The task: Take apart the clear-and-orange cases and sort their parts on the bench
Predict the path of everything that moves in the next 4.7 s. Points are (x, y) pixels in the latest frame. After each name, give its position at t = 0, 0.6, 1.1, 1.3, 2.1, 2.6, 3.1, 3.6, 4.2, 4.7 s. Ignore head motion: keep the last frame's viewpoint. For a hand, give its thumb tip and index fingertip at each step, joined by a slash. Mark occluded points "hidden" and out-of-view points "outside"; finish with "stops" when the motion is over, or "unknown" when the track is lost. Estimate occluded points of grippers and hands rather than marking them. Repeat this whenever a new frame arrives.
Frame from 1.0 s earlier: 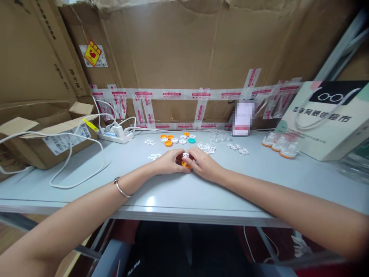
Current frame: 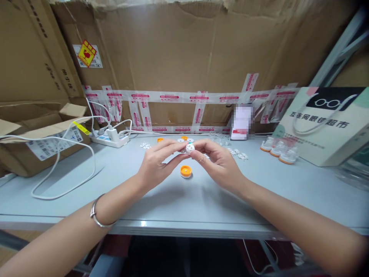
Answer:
white lens holder stem: (188, 149) (189, 156) (191, 158) (190, 156) (187, 150) (186, 153) (178, 144) (181, 149) (184, 151) (186, 155)
white lens basket: (191, 147) (191, 157) (193, 158) (192, 157) (190, 151) (190, 153) (208, 144) hidden hidden hidden
white lens basket: hidden hidden hidden hidden hidden hidden (178, 144) (182, 148) (187, 148) (188, 155)
left hand: (186, 156)/(193, 147) (185, 159)/(195, 153) (185, 162)/(197, 155) (185, 160)/(195, 154) (189, 156)/(191, 150) (187, 157)/(191, 151) (178, 149)/(181, 142) (181, 149)/(186, 145) (185, 156)/(189, 147) (184, 156)/(189, 153)
right hand: (193, 154)/(188, 152) (192, 154)/(185, 152) (192, 154)/(187, 153) (191, 152)/(186, 152) (189, 148)/(190, 155) (187, 153)/(191, 157) (207, 143)/(207, 144) (201, 147)/(202, 148) (189, 152)/(187, 148) (188, 152)/(184, 150)

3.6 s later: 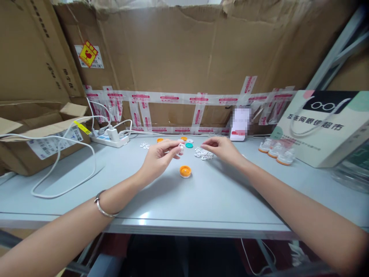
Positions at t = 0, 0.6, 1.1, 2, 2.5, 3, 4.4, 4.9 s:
white lens holder stem: (181, 148) (184, 150) (186, 154) (186, 152) (180, 145) (185, 152) hidden hidden
white lens basket: (182, 148) (187, 148) (188, 155) (188, 151) (207, 148) hidden hidden hidden
left hand: (182, 148)/(186, 144) (185, 155)/(189, 147) (184, 156)/(189, 152) (186, 155)/(189, 150) (181, 149)/(181, 145) (186, 156)/(186, 150) (189, 182)/(185, 168) (188, 180)/(182, 173)
right hand: (200, 147)/(201, 148) (189, 151)/(187, 148) (188, 152)/(184, 150) (187, 150)/(190, 154) (204, 147)/(207, 147) (193, 148)/(192, 154) (226, 140)/(234, 143) (183, 180)/(188, 173)

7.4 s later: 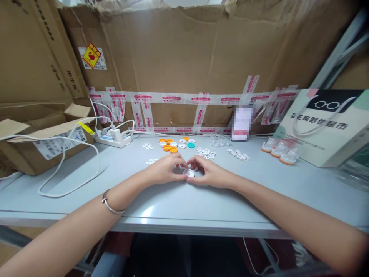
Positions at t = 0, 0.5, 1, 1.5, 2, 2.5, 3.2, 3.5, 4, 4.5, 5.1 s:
left hand: (188, 178)/(189, 170) (188, 174)/(190, 173) (186, 170)/(188, 176) (186, 174)/(183, 175) (153, 152)/(154, 155) (155, 163)/(156, 166) (190, 177)/(194, 178) (192, 178)/(193, 183) (192, 180)/(190, 180) (191, 180)/(191, 181) (158, 159)/(156, 162)
right hand: (190, 180)/(188, 167) (190, 182)/(188, 172) (189, 182)/(187, 174) (190, 182)/(187, 173) (191, 182)/(188, 172) (191, 182)/(188, 172) (192, 184)/(189, 174) (191, 186)/(191, 175) (191, 187)/(191, 176) (191, 187)/(191, 176) (190, 181)/(186, 172)

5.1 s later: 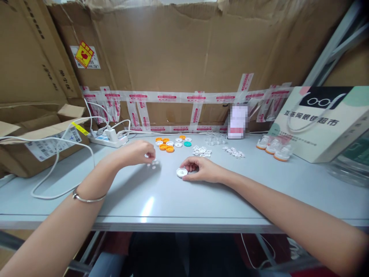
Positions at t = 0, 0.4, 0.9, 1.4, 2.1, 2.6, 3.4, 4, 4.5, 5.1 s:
white cap liner disc: (182, 172) (182, 173) (181, 173) (181, 173) (181, 174) (181, 172) (180, 171) (185, 149) (183, 149) (182, 148)
left hand: (153, 158)/(151, 162) (147, 164)/(147, 168) (164, 164)/(165, 167) (182, 171)/(176, 171) (183, 174)/(175, 173) (178, 165)/(176, 167) (132, 153)/(130, 155) (182, 175)/(186, 177) stops
right hand: (184, 179)/(181, 170) (184, 179)/(181, 171) (183, 181)/(182, 171) (181, 180)/(183, 172) (181, 180)/(184, 171) (180, 179)/(182, 172) (182, 178)/(181, 169) (184, 153)/(186, 147) (179, 152)/(184, 146) (279, 144)/(282, 140)

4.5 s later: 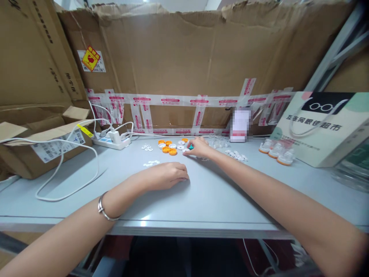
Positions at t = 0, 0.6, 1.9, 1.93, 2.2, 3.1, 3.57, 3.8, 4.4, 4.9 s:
clear case cup: (287, 155) (287, 155) (204, 166) (201, 166) (186, 164) (186, 165) (188, 167) (189, 166) (192, 161) (236, 143)
orange cap with white liner: (284, 162) (284, 162) (203, 175) (200, 175) (186, 173) stops
white lens holder with baskets: hidden hidden (204, 168) (201, 168) (187, 166) stops
left hand: (184, 178)/(189, 183) (185, 179)/(190, 183) (141, 149)/(143, 148) (141, 150)/(143, 148) (142, 150)/(144, 148) (191, 181)/(181, 171) (192, 182)/(183, 174) (193, 182)/(183, 174) (192, 181)/(186, 174) (190, 180)/(191, 174)
right hand: (182, 155)/(187, 149) (283, 149)/(286, 145) (207, 171)/(203, 160) (203, 171)/(199, 159) (188, 169)/(185, 155) (183, 171)/(187, 164) (181, 174)/(189, 167) (182, 171)/(190, 167) (189, 163)/(190, 159) (237, 141)/(241, 140)

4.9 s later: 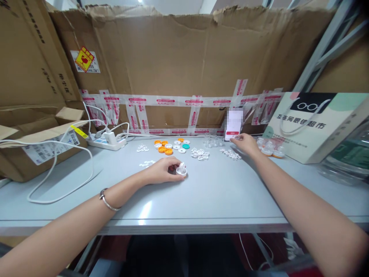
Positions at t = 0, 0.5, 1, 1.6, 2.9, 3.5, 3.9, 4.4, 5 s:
white lens holder with baskets: (182, 165) (182, 166) (181, 166) (184, 154) (185, 137) (185, 146) (185, 156) (185, 160) (183, 154)
left hand: (185, 178)/(185, 172) (184, 178)/(185, 171) (184, 178)/(182, 171) (184, 180)/(183, 172) (184, 144)/(189, 135) (182, 148)/(188, 143) (183, 158)/(187, 156) (182, 161)/(186, 160) (179, 156)/(184, 150)
right hand: (231, 140)/(235, 139) (226, 141)/(227, 143) (186, 163)/(185, 158) (181, 162)/(181, 164) (188, 139)/(188, 143) (188, 140)/(185, 148) (186, 153)/(183, 156) (183, 157)/(180, 159) (189, 147)/(191, 152)

